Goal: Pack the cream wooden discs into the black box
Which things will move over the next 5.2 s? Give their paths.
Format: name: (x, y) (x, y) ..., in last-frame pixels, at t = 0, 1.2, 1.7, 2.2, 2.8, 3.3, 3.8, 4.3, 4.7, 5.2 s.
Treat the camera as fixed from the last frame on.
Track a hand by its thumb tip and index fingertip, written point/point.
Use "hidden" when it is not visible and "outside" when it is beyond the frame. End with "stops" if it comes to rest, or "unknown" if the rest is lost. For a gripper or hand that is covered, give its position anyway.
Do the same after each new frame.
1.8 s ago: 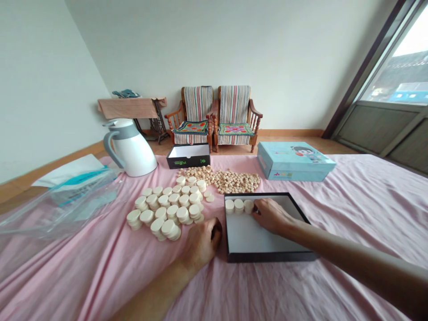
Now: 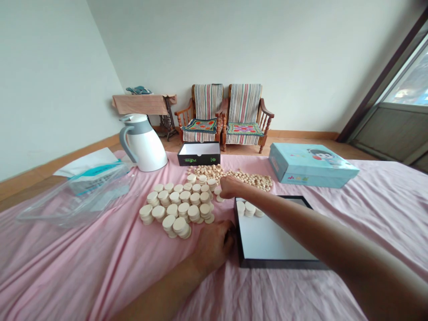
cream wooden disc: (218, 190) (259, 203) (259, 204) (259, 204) (259, 204) hidden hidden hidden hidden hidden
left hand: (226, 238)/(233, 238) (227, 236)/(233, 238) (228, 237)/(232, 239) (229, 237)/(233, 239) (226, 239)/(233, 240) (184, 224)/(187, 218) (169, 251)/(174, 243) (170, 253)/(177, 247) (172, 255)/(179, 249) (169, 255)/(173, 238)
right hand: (223, 197)/(222, 190) (265, 209)/(265, 205) (273, 213)/(273, 218) (270, 217)/(269, 220) (274, 213)/(274, 216) (254, 243)/(250, 250) (196, 249)/(191, 234) (192, 241)/(188, 232) (192, 240)/(189, 230) (193, 244)/(190, 229)

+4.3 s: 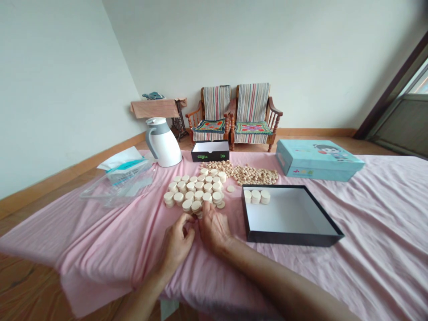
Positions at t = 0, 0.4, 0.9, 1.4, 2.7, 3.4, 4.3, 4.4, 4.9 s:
stack of cream wooden discs: (197, 209) (196, 209) (197, 212) (200, 214) hidden (274, 194) stops
left hand: (190, 227)/(194, 223) (191, 228)/(196, 224) (189, 227)/(192, 215) (192, 225)/(193, 208) (198, 198)/(196, 185) (256, 237)/(252, 227) (252, 234)/(248, 234) stops
right hand: (207, 219)/(203, 212) (206, 219)/(204, 211) (207, 222)/(205, 210) (211, 225)/(206, 210) (215, 223)/(207, 213) (281, 205)/(273, 199) (287, 209)/(275, 210) (287, 208)/(276, 208) (278, 201)/(276, 193)

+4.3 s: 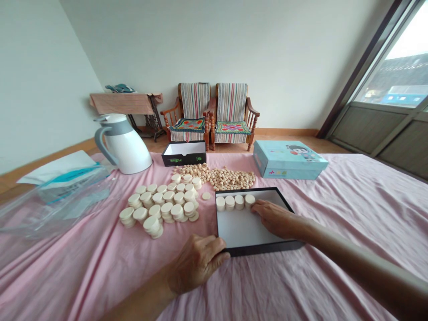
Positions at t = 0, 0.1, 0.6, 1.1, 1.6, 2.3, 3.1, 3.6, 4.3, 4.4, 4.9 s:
stack of cream wooden discs: (230, 202) (230, 202) (230, 202) (230, 202) (230, 202) (230, 202) (230, 202) (230, 202) (222, 219) stops
right hand: (265, 217)/(252, 218) (264, 215)/(253, 216) (256, 209)/(254, 199) (257, 204)/(258, 204) (260, 212)/(256, 214) (246, 221)/(242, 221) (233, 209)/(233, 211) (234, 208)/(235, 209) (227, 229)/(230, 215) (227, 230)/(229, 215) (230, 229)/(227, 219)

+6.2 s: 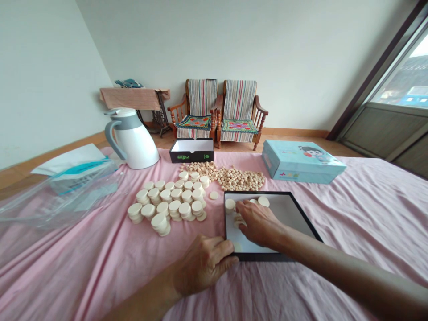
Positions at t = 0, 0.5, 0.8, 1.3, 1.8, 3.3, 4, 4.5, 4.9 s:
stack of cream wooden discs: (239, 218) (239, 209) (239, 209) (240, 211) (240, 212) (239, 207) stops
cream wooden disc: hidden hidden hidden hidden (242, 217) (247, 227) (239, 220) stops
right hand: (243, 224)/(239, 214) (244, 212)/(241, 206) (245, 208)/(242, 210) (244, 205)/(242, 210) (245, 205)/(241, 210) (253, 231)/(243, 222) (244, 209)/(244, 205) (259, 221)/(258, 229) (257, 223)/(254, 227)

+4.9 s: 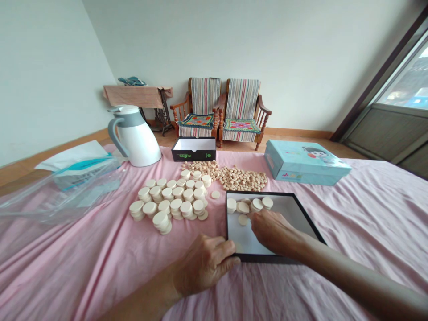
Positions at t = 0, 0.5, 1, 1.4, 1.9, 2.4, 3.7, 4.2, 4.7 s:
cream wooden disc: (243, 219) (243, 219) (243, 219) (243, 219) (243, 219) (243, 219) (239, 221) (241, 222) (247, 230)
right hand: (259, 223)/(256, 227) (255, 221)/(252, 228) (252, 215)/(247, 214) (253, 208)/(244, 210) (249, 204)/(249, 207) (246, 204)/(245, 208) (249, 219)/(245, 225) (251, 227)/(241, 225) (256, 236)/(248, 225)

